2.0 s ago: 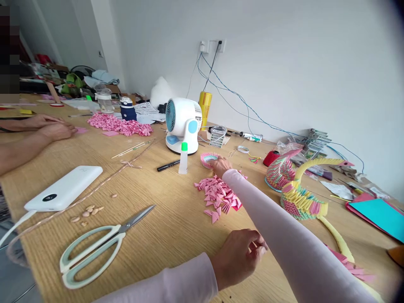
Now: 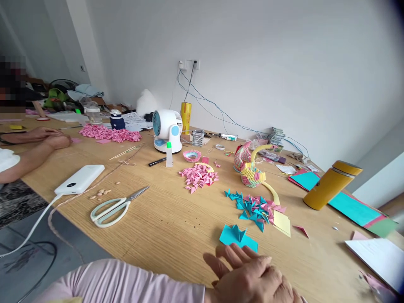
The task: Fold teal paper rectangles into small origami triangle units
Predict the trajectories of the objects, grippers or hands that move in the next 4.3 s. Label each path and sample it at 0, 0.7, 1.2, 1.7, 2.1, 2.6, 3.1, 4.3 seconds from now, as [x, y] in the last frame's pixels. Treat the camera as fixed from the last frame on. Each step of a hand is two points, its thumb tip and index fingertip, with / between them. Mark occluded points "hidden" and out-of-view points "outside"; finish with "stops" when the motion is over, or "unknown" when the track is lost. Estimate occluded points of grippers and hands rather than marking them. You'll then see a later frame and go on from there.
small folded teal paper piece: [238, 233] [238, 233] [242, 222] [245, 218] [244, 218] stops

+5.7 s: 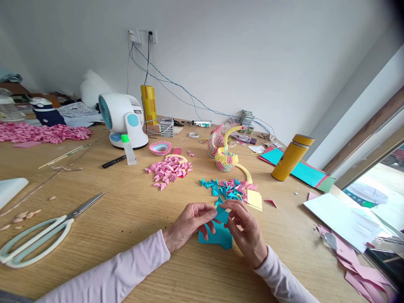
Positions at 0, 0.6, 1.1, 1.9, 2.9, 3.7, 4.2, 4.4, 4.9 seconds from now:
small folded teal paper piece: [220, 210] [220, 208] [217, 209] [219, 210] [219, 208] [221, 219] [220, 210] stops
left hand: [218, 212]/[219, 218] [218, 212]/[221, 215] [219, 217]/[221, 214] [216, 208]/[221, 210] [219, 213]/[217, 215] [217, 219]/[216, 216] [220, 216]/[217, 214] stops
right hand: [227, 218]/[220, 209] [223, 213]/[223, 218] [223, 213]/[227, 221] [224, 211]/[227, 221] [223, 212]/[224, 213] [223, 222]/[218, 218] [221, 216]/[221, 215] [222, 216]/[224, 204] [221, 217]/[220, 207]

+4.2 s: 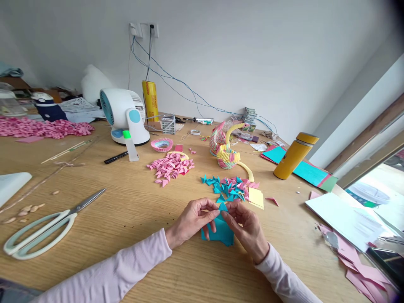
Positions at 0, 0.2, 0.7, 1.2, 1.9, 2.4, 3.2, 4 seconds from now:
small folded teal paper piece: [222, 207] [221, 206] [220, 207] [220, 210] [221, 216] [221, 216] [220, 215] [219, 213]
left hand: [223, 213]/[219, 211] [221, 209]/[217, 208] [220, 208]/[219, 209] [220, 210]/[222, 213] [223, 217]/[226, 220] [224, 218]/[223, 220] [221, 215]/[221, 219] [220, 213]/[219, 215]
right hand: [223, 213]/[223, 212] [224, 213]/[225, 201] [223, 214]/[222, 204] [223, 217]/[217, 208] [224, 213]/[224, 217] stops

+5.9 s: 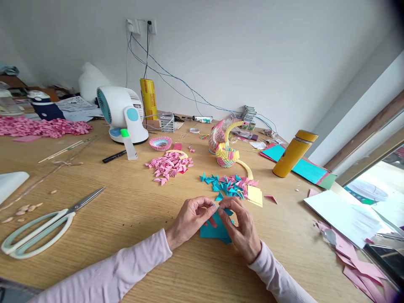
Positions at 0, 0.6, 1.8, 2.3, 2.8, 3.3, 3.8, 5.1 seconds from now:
right hand: [222, 210]/[221, 213] [222, 210]/[220, 211] [221, 209]/[220, 207] [221, 211]/[218, 214] [225, 206]/[224, 199] [225, 206]/[222, 200] [223, 210]/[221, 213] [222, 217]/[217, 214]

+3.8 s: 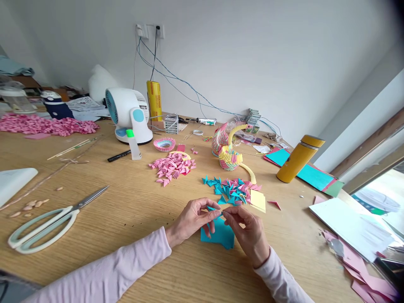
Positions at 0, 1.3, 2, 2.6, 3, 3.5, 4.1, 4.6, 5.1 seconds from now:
left hand: [221, 212]/[220, 212] [222, 219]/[220, 218] [224, 221]/[222, 219] [223, 219]/[218, 216] [222, 219]/[218, 215] [222, 217]/[219, 213] [222, 215]/[220, 203] [218, 203]/[214, 204] [219, 207]/[216, 206]
right hand: [225, 214]/[223, 217] [224, 221]/[219, 217] [224, 221]/[221, 223] [224, 219]/[224, 221] [222, 218]/[225, 215] [223, 213]/[228, 208] [223, 212]/[221, 201] [222, 202]/[221, 201] [219, 206]/[219, 207]

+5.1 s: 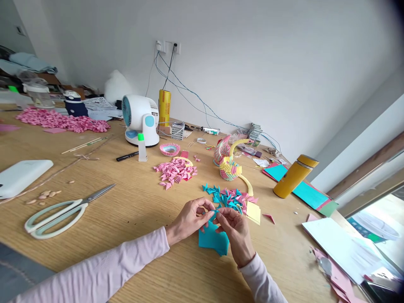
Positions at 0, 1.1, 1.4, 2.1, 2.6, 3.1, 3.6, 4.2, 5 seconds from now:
left hand: [217, 213]/[214, 213] [214, 216]/[213, 218] [213, 221]/[216, 221] [218, 221]/[215, 214] [216, 220]/[215, 220] [217, 218]/[215, 220] [217, 217]/[217, 218] [218, 218]/[216, 223] [217, 221]/[219, 226]
right hand: [218, 213]/[216, 214] [214, 217]/[215, 218] [216, 216]/[217, 217] [222, 214]/[222, 213] [218, 218]/[217, 224] [217, 219]/[216, 225] [218, 218]/[218, 218] [217, 217]/[216, 218] [218, 215]/[217, 221]

